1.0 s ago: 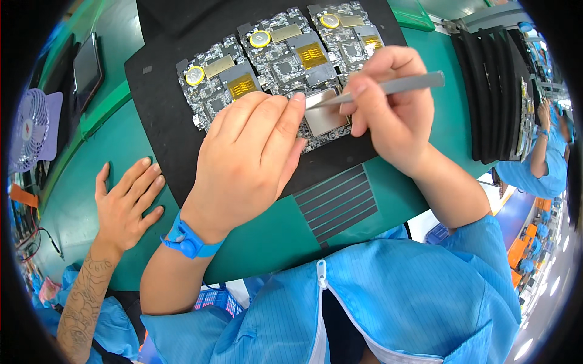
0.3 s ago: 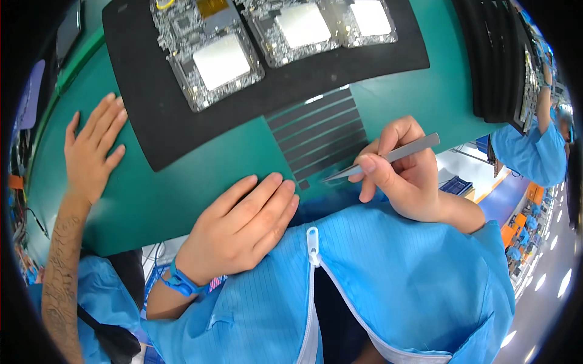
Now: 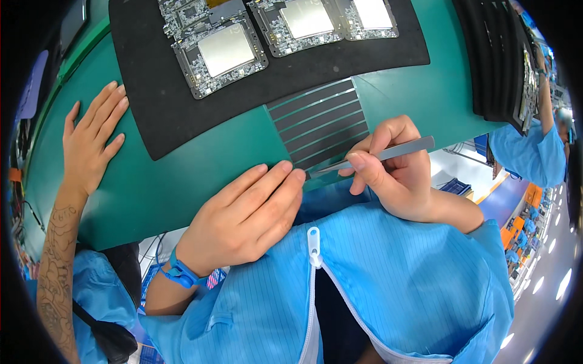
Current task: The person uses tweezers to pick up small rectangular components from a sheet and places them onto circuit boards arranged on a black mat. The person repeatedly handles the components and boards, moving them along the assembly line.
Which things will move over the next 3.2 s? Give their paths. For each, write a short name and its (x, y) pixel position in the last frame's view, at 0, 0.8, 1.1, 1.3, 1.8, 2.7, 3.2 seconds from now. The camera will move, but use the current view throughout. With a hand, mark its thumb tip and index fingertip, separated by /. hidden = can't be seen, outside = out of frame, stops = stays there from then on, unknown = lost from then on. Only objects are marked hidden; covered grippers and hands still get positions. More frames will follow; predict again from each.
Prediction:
metal tweezers: (373, 157) (373, 145) outside outside outside outside (266, 13)
small black rectangular pad: (307, 176) (305, 179) (222, 33) (196, 42) (201, 43) hidden hidden
left hand: (281, 210)/(296, 192) (280, 213)/(299, 194) (200, 114)/(201, 77) (197, 96)/(195, 66) unknown
right hand: (354, 163)/(373, 147) (364, 135)/(377, 123) outside outside outside outside (232, 24)/(254, 2)

